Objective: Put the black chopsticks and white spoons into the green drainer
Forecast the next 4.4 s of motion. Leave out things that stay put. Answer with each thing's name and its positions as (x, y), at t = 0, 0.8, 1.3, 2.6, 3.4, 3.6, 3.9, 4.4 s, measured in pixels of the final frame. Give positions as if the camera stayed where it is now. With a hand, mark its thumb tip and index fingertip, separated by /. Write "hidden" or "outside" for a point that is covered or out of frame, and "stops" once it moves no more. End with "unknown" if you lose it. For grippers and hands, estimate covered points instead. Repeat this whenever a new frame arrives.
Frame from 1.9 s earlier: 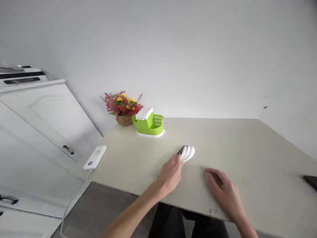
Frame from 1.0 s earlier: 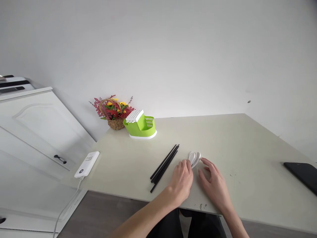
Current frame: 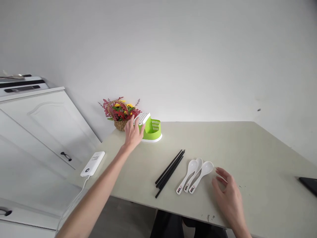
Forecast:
green drainer with white rack: (150, 130) (180, 131) (192, 134) (186, 131) stops
pair of black chopsticks: (169, 167) (169, 167) (169, 167) (169, 167) (168, 166) (168, 166) (163, 160) (158, 153)
left hand: (144, 125)/(139, 118) (185, 131)/(183, 121) (184, 134)/(185, 125) (169, 164)/(166, 166) (168, 161)/(168, 160) (168, 161)/(167, 160) (163, 159)/(162, 158) (158, 151)/(157, 153)
right hand: (214, 178)/(217, 170) (218, 179)/(221, 171) (219, 179)/(223, 172) (216, 179)/(222, 175) (215, 177)/(219, 174) stops

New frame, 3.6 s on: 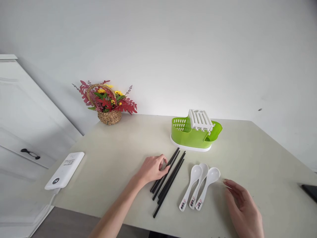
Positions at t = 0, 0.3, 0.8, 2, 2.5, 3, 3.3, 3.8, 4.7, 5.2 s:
pair of black chopsticks: (166, 172) (160, 165) (154, 155) (155, 156) (159, 158) (165, 155) (167, 156) (170, 154) (191, 98) (183, 116)
left hand: (168, 167)/(166, 165) (161, 163)/(160, 162) (155, 153)/(153, 155) (156, 157)/(156, 157) (161, 158)/(162, 160) (165, 162)/(169, 161) (168, 166)/(172, 162) (170, 169)/(172, 164) (158, 153)/(160, 157) (158, 151)/(159, 154)
right hand: (225, 189)/(226, 183) (224, 189)/(226, 183) (224, 189)/(225, 183) (179, 157)/(172, 154) (171, 153)/(172, 154) (164, 145)/(172, 151) (163, 145)/(174, 153) (167, 144)/(179, 153) (207, 68)/(211, 81) (186, 98)/(189, 104)

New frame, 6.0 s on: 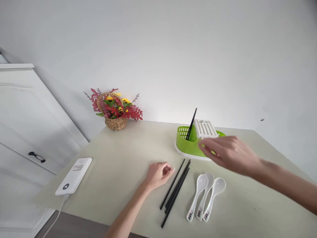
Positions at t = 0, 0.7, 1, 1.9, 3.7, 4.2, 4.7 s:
pair of black chopsticks: (175, 184) (173, 182) (170, 172) (167, 167) (184, 194) (186, 196) (168, 132)
left hand: (174, 169)/(171, 173) (177, 182)/(171, 180) (168, 176)/(167, 178) (163, 174)/(165, 175) (176, 182)/(176, 185) (179, 182)/(178, 188) (163, 125)/(158, 126)
right hand: (202, 147)/(203, 152) (245, 200)/(240, 203) stops

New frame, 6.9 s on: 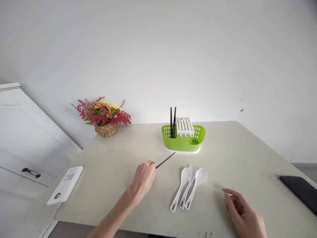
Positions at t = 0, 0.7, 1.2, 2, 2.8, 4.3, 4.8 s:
pair of black chopsticks: (158, 166) (147, 163) (168, 174) (172, 175) (173, 176) (174, 121) (175, 122)
left hand: (155, 169)/(158, 172) (152, 162)/(151, 161) (167, 166)/(167, 166) (175, 171)/(177, 173) (172, 170)/(175, 170) (171, 118)/(166, 121) (171, 121)/(168, 121)
right hand: (225, 197)/(224, 193) (225, 196)/(224, 193) (194, 195)/(192, 188) (198, 194)/(195, 189) (198, 194)/(196, 192) (192, 193)/(188, 193) (192, 192)/(188, 193)

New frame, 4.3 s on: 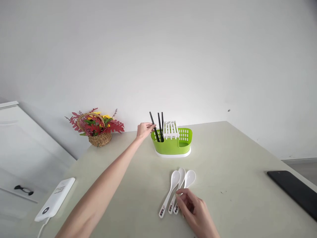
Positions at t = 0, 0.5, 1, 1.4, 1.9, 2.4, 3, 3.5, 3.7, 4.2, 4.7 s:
white soup spoon: (170, 192) (170, 192) (170, 192) (170, 196) (167, 196) (144, 156) (156, 133) (160, 140) stops
white soup spoon: (178, 188) (178, 188) (178, 188) (178, 188) (178, 188) (178, 188) (178, 188) (178, 188) (178, 188) (175, 184) (166, 177)
left hand: (159, 125)/(155, 127) (159, 127)/(158, 128) (159, 160)/(158, 164) (183, 186)/(176, 176) (172, 180)/(169, 177) (143, 140)/(144, 143) (152, 128)/(153, 126) (160, 141)/(160, 141) (158, 147)/(159, 141) (184, 175)/(175, 163) (170, 171)/(168, 165)
right hand: (177, 197)/(175, 199) (177, 196)/(176, 198) (179, 198)/(178, 198) (180, 199)/(179, 198) (180, 200)/(180, 201) (179, 200)/(180, 204) stops

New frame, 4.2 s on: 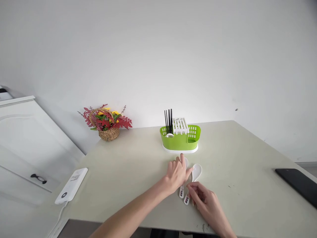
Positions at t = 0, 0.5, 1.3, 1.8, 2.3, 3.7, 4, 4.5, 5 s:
white soup spoon: (184, 175) (174, 169) (160, 128) (164, 134) stops
white soup spoon: (194, 179) (194, 179) (194, 179) (194, 179) (194, 179) (162, 161) (162, 161) (147, 128) (154, 119)
left hand: (191, 168)/(183, 157) (178, 164)/(176, 158) (161, 128)/(158, 126) (164, 137)/(164, 132) (173, 155)/(172, 153) (178, 169)/(179, 161) (174, 170)/(177, 164) (148, 123)/(146, 116) (150, 113)/(145, 112)
right hand: (189, 187)/(186, 190) (189, 187)/(187, 192) (189, 187)/(187, 192) (188, 187)/(187, 192) (189, 187)/(187, 193) (187, 191)/(188, 200) stops

